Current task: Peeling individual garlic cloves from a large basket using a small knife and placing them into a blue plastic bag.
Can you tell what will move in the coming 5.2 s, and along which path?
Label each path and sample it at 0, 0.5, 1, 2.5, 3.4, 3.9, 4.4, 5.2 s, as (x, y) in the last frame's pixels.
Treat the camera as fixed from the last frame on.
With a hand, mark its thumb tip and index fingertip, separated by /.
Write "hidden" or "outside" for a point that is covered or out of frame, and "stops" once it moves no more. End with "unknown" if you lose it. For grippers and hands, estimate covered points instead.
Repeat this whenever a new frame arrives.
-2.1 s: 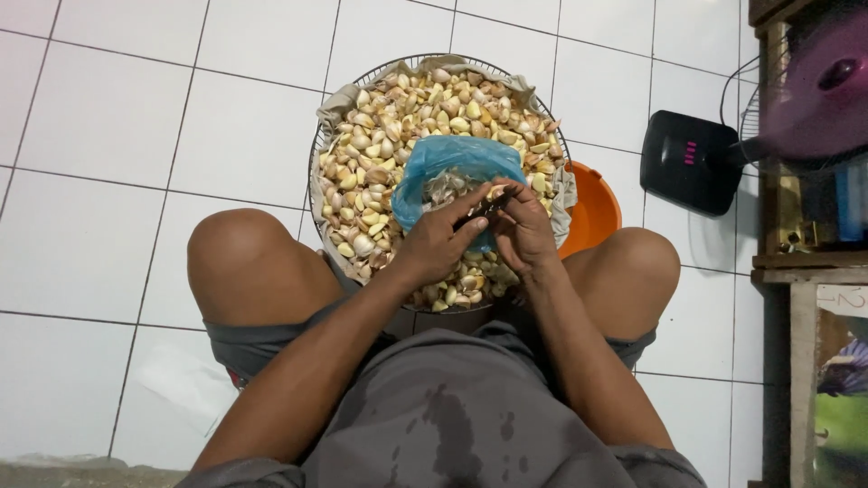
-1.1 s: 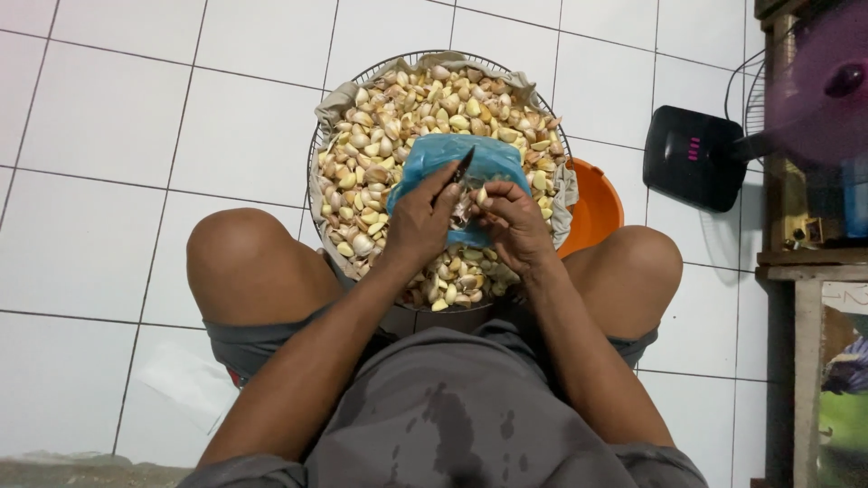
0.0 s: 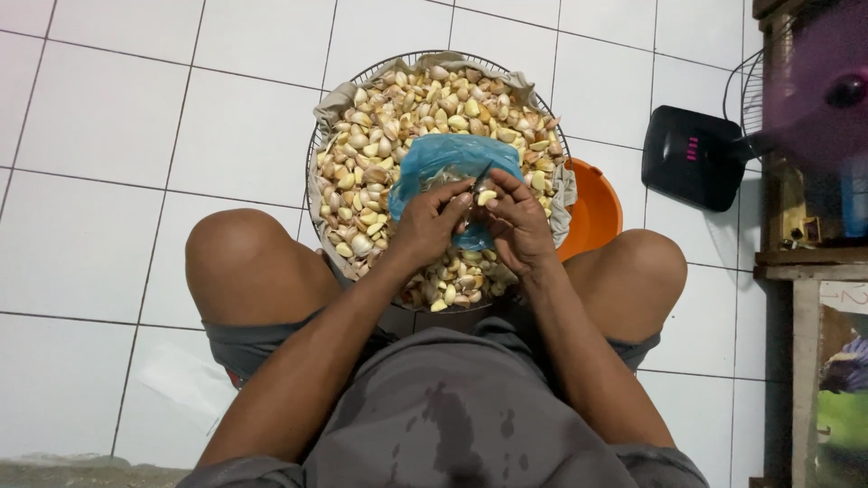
small dark knife: (480, 179) (473, 170) (470, 172) (481, 189) (481, 183) (487, 195) (486, 202) (485, 189)
garlic clove: (486, 198) (494, 196) (613, 204) hidden hidden hidden hidden hidden
left hand: (466, 195)/(473, 181) (458, 185)/(461, 168) (463, 191)/(451, 171) (466, 200)/(473, 171) (462, 198)/(469, 176) (475, 210)/(483, 179) (478, 214)/(484, 186) (468, 202)/(474, 179)
right hand: (487, 201)/(494, 175) (497, 201)/(501, 185) (612, 207)/(631, 202) (479, 200)/(488, 182) (492, 192)/(491, 188) (491, 190)/(489, 187) (491, 199)/(484, 191) (489, 195)/(495, 184)

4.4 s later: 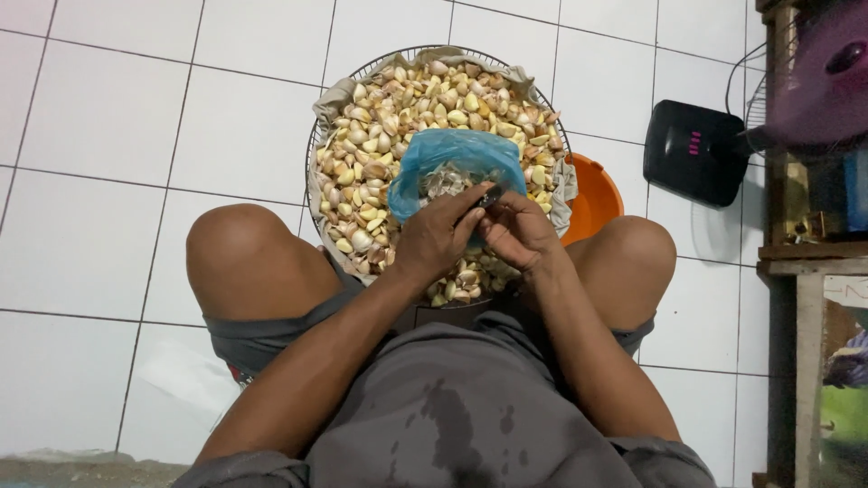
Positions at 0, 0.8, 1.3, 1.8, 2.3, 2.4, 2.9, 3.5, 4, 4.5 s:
small dark knife: (487, 198) (486, 185) (468, 167) (475, 169) (472, 166) (472, 167) (493, 182) (488, 188) (486, 183) (466, 182)
garlic clove: (488, 187) (487, 191) (515, 193) hidden hidden hidden hidden hidden hidden hidden
garlic clove: hidden hidden hidden hidden (505, 263) (513, 255) (509, 190) (490, 185) (484, 191) (477, 190)
left hand: (479, 210)/(485, 181) (469, 198)/(475, 174) (455, 183)/(458, 162) (465, 184)/(457, 166) (462, 183)/(460, 150) (459, 187)/(456, 154) (477, 194)/(485, 163) (472, 199)/(478, 167) (475, 195)/(470, 188) (466, 184)/(466, 192)
right hand: (492, 195)/(485, 187) (491, 191)/(497, 180) (513, 195)/(523, 167) (581, 215)/(592, 198) (497, 272)/(507, 255) (509, 258)/(509, 247) (511, 199)/(516, 179) (488, 190)/(493, 181) (479, 199)/(489, 195) (473, 194)/(479, 177)

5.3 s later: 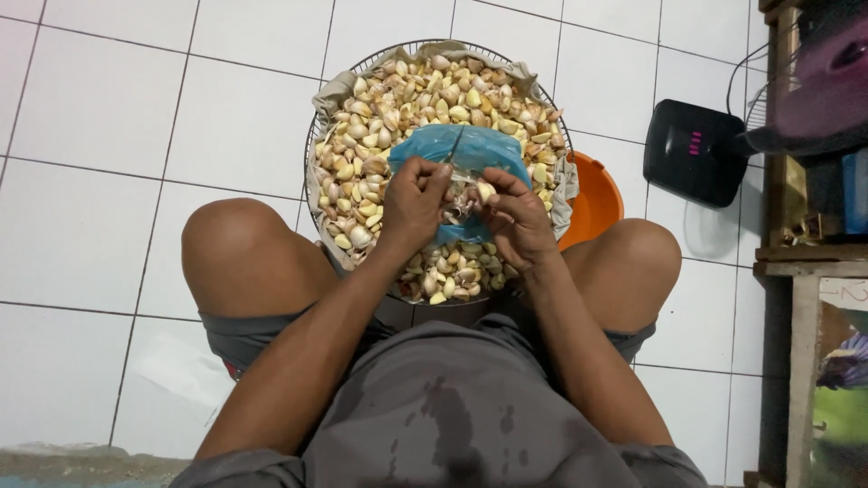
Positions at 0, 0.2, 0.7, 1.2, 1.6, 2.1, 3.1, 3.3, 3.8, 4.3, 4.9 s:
small dark knife: (453, 148) (477, 166) (486, 178) (485, 179) (477, 170) (478, 170) (483, 183) (478, 174) (477, 172) (476, 169) (462, 167)
garlic clove: (486, 192) (489, 182) (489, 186) (489, 185) (488, 186) (484, 191) (482, 193) (478, 191) (480, 196) (489, 197) (596, 224)
left hand: (444, 165)/(445, 174) (468, 186)/(463, 165) (473, 190)/(480, 174) (474, 194)/(483, 174) (460, 190)/(468, 174) (462, 190)/(462, 162) (470, 195)/(473, 176) (462, 190)/(469, 182) (460, 193)/(465, 183) (457, 191)/(462, 177) (455, 190)/(439, 169)
right hand: (489, 200)/(488, 176) (496, 187)/(492, 167) (490, 194)/(493, 174) (487, 194)/(494, 175) (497, 191)/(492, 174) (489, 194)/(490, 180) (486, 196)/(491, 188) (482, 194)/(490, 187) (481, 199)/(490, 182) (496, 197)/(498, 183) (599, 201)/(616, 196)

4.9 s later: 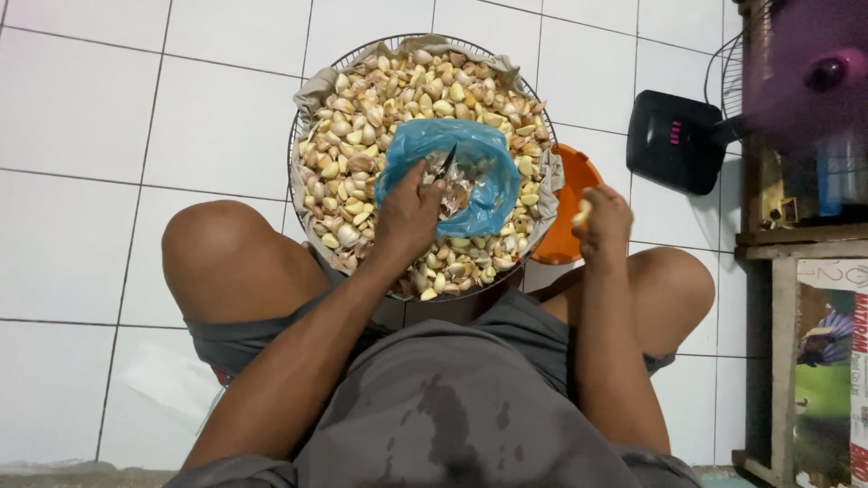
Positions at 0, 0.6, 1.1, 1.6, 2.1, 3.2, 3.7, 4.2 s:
small dark knife: (448, 160) (449, 158) (455, 158) (471, 171) (473, 174) (474, 178) (470, 176) (459, 184)
garlic clove: hidden hidden hidden hidden (508, 229) (469, 187) (468, 186) (465, 179)
left hand: (442, 183)/(424, 163) (441, 179)/(440, 170) (447, 181)/(443, 154) (460, 184)/(459, 160) (463, 187)/(464, 159) (461, 197)/(467, 163) (458, 189)/(462, 160) (452, 187)/(459, 164)
right hand: (585, 191)/(601, 186) (520, 234)/(512, 225) (493, 182)/(502, 171) (550, 192)/(547, 183) (504, 237)/(512, 224) (471, 171)/(464, 169) (476, 176)/(471, 167) (471, 177)/(474, 171)

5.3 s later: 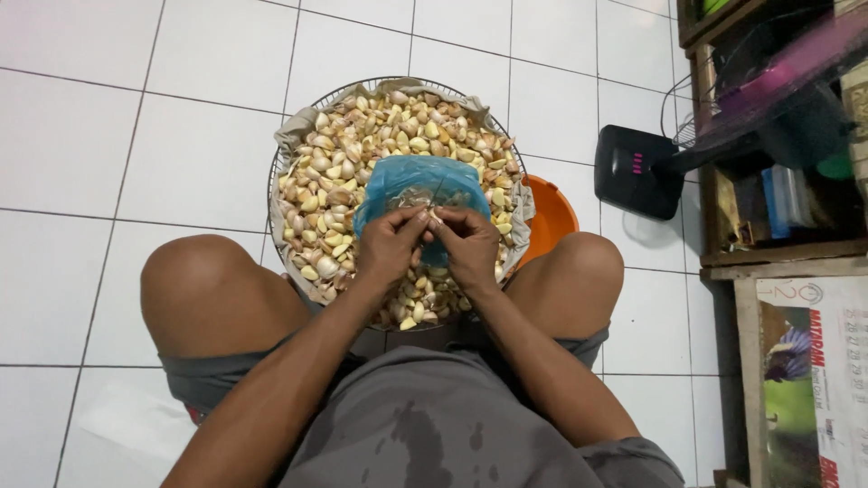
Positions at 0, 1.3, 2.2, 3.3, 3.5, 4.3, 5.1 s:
small dark knife: (431, 201) (420, 186) (432, 209) (424, 197) (423, 194) (424, 202) (431, 204)
garlic clove: (434, 216) (431, 222) (432, 210) (435, 222) (437, 222) (498, 201) hidden
left hand: (419, 215)/(422, 206) (410, 206)/(408, 196) (427, 218)/(431, 202) (413, 210)/(416, 191) stops
right hand: (432, 218)/(440, 207) (426, 224)/(428, 207) (431, 222)/(438, 203) (438, 229)/(443, 210) (440, 228)/(448, 213) (502, 201)/(502, 186) (494, 209)/(496, 189)

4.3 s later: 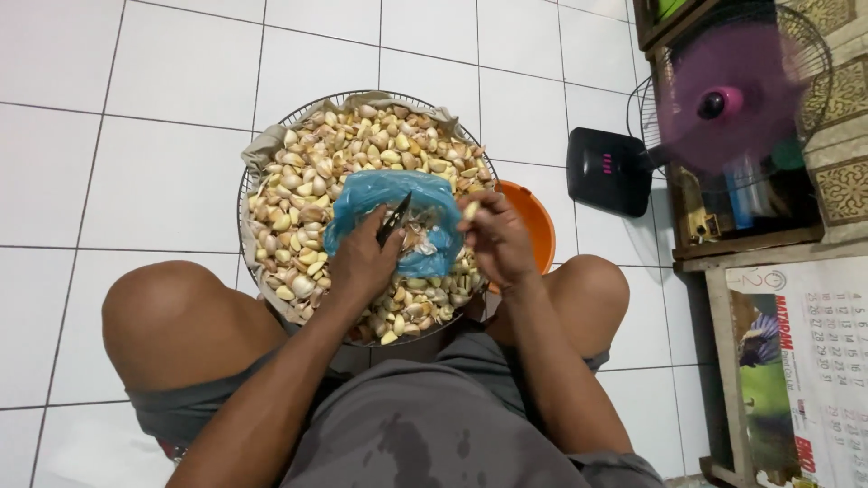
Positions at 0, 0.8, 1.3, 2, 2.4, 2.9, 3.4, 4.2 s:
small dark knife: (397, 214) (404, 216) (405, 234) (405, 217) (406, 216) (414, 218) (406, 212) hidden
left hand: (398, 229)/(382, 207) (402, 234)/(388, 208) (393, 247)/(400, 229) (393, 235)/(402, 210) (391, 232)/(399, 209) (402, 230)/(412, 207) (397, 230)/(410, 207) (409, 225)/(414, 196)
right hand: (474, 209)/(473, 195) (469, 217)/(469, 198) (467, 217)/(467, 208) (464, 208)/(460, 200) (505, 205)/(505, 194) (492, 209)/(486, 193) (480, 191)/(482, 184) (419, 221)/(416, 199)

